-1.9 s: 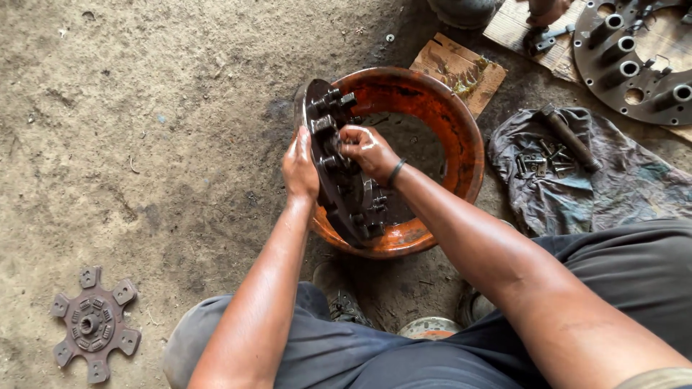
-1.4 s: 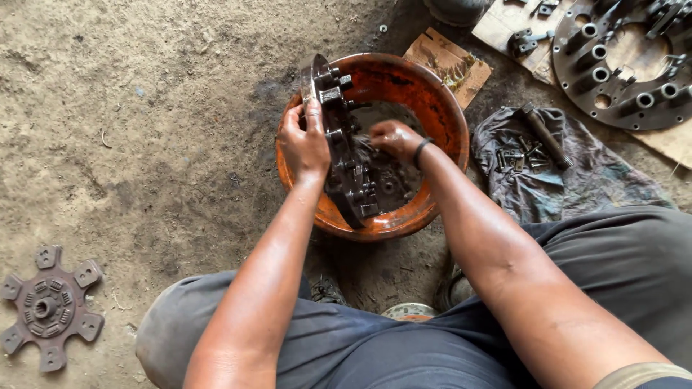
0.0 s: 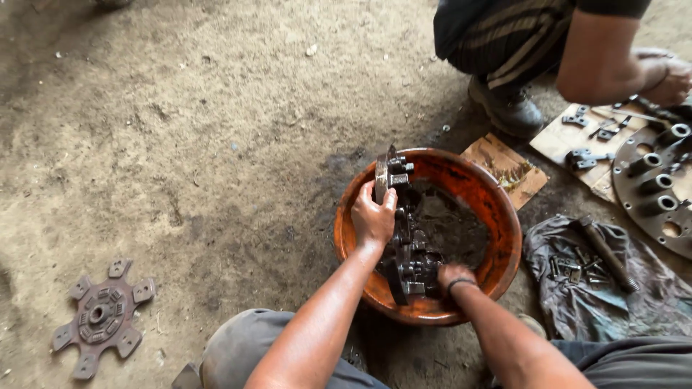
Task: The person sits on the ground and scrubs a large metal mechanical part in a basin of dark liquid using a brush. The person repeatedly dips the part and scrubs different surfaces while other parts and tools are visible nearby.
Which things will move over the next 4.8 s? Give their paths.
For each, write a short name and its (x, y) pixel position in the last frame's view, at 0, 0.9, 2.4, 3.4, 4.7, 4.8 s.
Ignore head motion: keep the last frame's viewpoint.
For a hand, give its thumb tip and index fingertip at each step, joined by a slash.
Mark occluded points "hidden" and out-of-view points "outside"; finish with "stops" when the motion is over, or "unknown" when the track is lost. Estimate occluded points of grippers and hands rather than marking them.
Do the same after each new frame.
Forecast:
round metal clutch pressure plate: (400, 227) (407, 215) stops
small dark scrubbing rag: (435, 277) (406, 221) (409, 209) (413, 194) (450, 220) (457, 230)
left hand: (391, 188)/(381, 181) (407, 182)/(408, 179) (401, 182)/(403, 186) (406, 175)/(401, 175) (407, 193)/(395, 195) (404, 192)/(391, 192)
right hand: (440, 280)/(441, 273) (410, 237)/(415, 219) (410, 226)/(416, 208) (408, 208)/(413, 193) (442, 223)/(443, 221) (447, 235)/(449, 230)

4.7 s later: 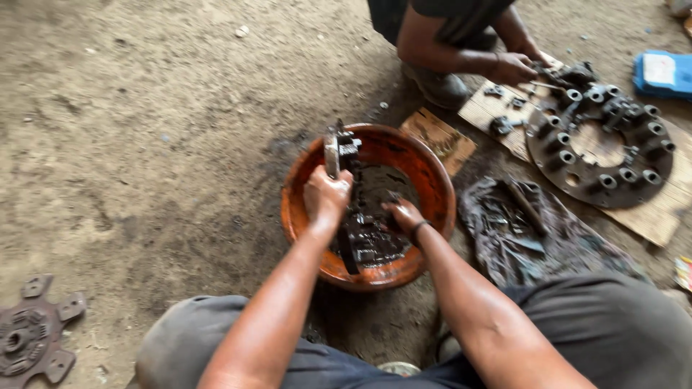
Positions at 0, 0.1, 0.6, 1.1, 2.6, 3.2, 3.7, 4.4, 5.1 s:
round metal clutch pressure plate: (346, 200) (347, 198) (348, 203) (346, 200) (363, 196) (354, 199) (359, 199) (354, 197) (367, 193)
small dark scrubbing rag: (390, 201) (398, 210) (395, 221) (393, 226) hidden hidden hidden hidden hidden
left hand: (346, 174)/(335, 178) (344, 173)/(331, 175) (340, 172)/(333, 178) (340, 164)/(332, 176) (356, 162)/(347, 172) (347, 160)/(339, 170) (353, 162)/(341, 168) (347, 156)/(338, 165) (353, 157)/(346, 166)
right hand: (384, 204)/(385, 202) (389, 215)/(391, 211) (398, 234)/(393, 224) (394, 239)/(393, 226) (395, 242)/(396, 238) (385, 240)/(385, 237) (392, 243)/(397, 240) (387, 239)/(387, 237) (393, 246)/(394, 234)

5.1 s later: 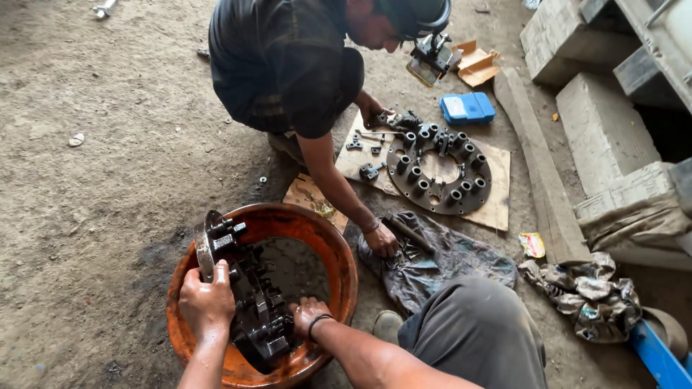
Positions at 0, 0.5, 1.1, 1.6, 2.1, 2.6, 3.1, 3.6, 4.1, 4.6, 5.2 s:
round metal clutch pressure plate: (247, 294) (241, 297) (239, 300) (220, 308) (222, 303) (242, 305) (255, 294) (252, 296) (227, 315) (217, 321) (211, 312)
small dark scrubbing rag: hidden hidden hidden (273, 291) (201, 281) (247, 264) (245, 268) (243, 272) (242, 276) (220, 312) (220, 293)
left hand: (219, 264)/(215, 275) (214, 266)/(210, 277) (217, 269)/(212, 280) (198, 276)/(192, 290) (205, 266)/(201, 251) (214, 273)/(219, 263) (232, 254)/(230, 257) (236, 257)/(211, 261) (208, 266)/(207, 265) (195, 268)/(194, 265) (194, 275)/(185, 268)
right hand: (299, 328)/(297, 314) (299, 306)/(300, 300) (303, 322)/(300, 317) (275, 287)/(273, 290) (215, 286)/(219, 274) (252, 271)/(250, 270) (246, 267)/(252, 251) (250, 252)/(251, 255) (244, 281)/(245, 291) (222, 324)/(231, 319) (222, 305)/(224, 303)

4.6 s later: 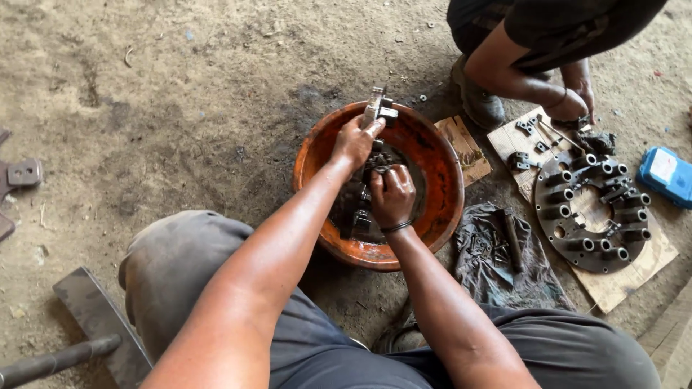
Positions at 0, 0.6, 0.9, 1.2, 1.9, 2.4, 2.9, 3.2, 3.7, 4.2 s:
small dark scrubbing rag: (381, 164) (376, 154) (364, 178) (384, 208) (391, 217) (365, 200) (406, 162) (372, 156) stops
left hand: (383, 120)/(377, 119) (382, 123)/(371, 115) (385, 131)/(374, 124) (383, 133)/(373, 129) (379, 133)/(373, 130) (378, 130)/(374, 130) (378, 122)/(367, 119) (375, 121)/(369, 121) (376, 127)/(369, 128) (372, 127)/(366, 127)
right hand: (377, 173)/(382, 175) (374, 163)/(372, 163) (368, 169)/(363, 189) (382, 210)/(388, 216) (378, 233)/(377, 220) (368, 197)/(366, 197) (412, 159)/(410, 154) (367, 171)/(373, 162) (366, 166)/(366, 158) (368, 180)/(369, 167)

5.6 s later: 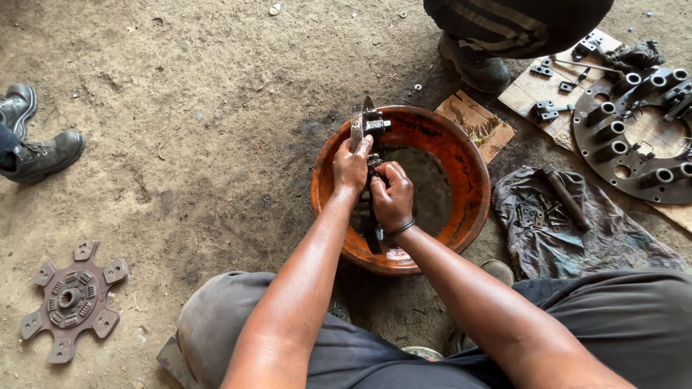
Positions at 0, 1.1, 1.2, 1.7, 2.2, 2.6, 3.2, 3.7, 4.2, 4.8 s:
round metal clutch pressure plate: (370, 175) (371, 178) (370, 177) (373, 178) (373, 180) (374, 183) (380, 182) (379, 180) (382, 182) (381, 185)
small dark scrubbing rag: (377, 173) (379, 170) (380, 170) (386, 170) (381, 173) (402, 194) (406, 243) (410, 228) (402, 150) (384, 156)
left hand: (368, 137)/(365, 141) (368, 139)/(365, 142) (368, 138)/(365, 141) (369, 139)/(366, 141) (367, 140)/(365, 143) (368, 146)/(363, 145) (373, 150)/(371, 152) (368, 141)/(369, 145) (373, 130)/(374, 139) (373, 128)/(372, 136)
right hand: (377, 182)/(379, 179) (379, 177)/(380, 177) (380, 182)/(381, 179) (382, 174)/(382, 168) (383, 178)/(378, 174) (409, 188)/(405, 180) (413, 249)/(412, 243) (412, 226)/(414, 221) (412, 143)/(412, 142) (384, 157)/(383, 147)

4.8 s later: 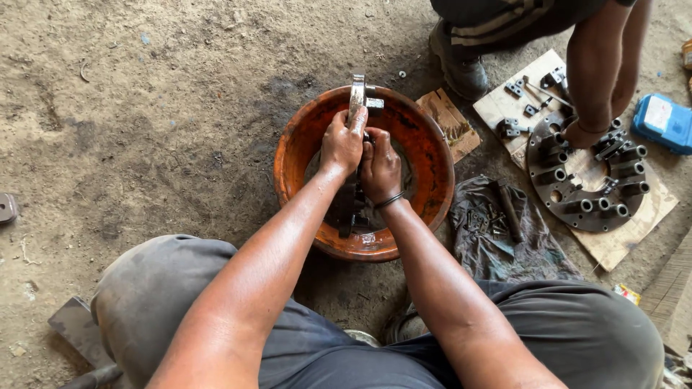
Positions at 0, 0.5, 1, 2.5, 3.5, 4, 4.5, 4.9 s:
round metal clutch pressure plate: (357, 168) (362, 165) (349, 161) (360, 160) (359, 160) (353, 152) stops
small dark scrubbing rag: (368, 138) (363, 141) (358, 145) (382, 201) (362, 222) (361, 162) (354, 152) (356, 168)
left hand: (362, 107)/(356, 115) (365, 113)/(356, 119) (351, 110)/(349, 120) (361, 118)/(355, 125) (355, 112)/(354, 121) (355, 106)/(352, 114) (349, 100)/(350, 114) (349, 103)/(348, 113)
right hand: (368, 139)/(368, 128) (370, 125)/(366, 140) (357, 148)/(362, 131) (393, 165)/(394, 175) (362, 229)/(358, 224) (370, 163)/(362, 160) (360, 155)/(357, 151) (364, 159)/(362, 159)

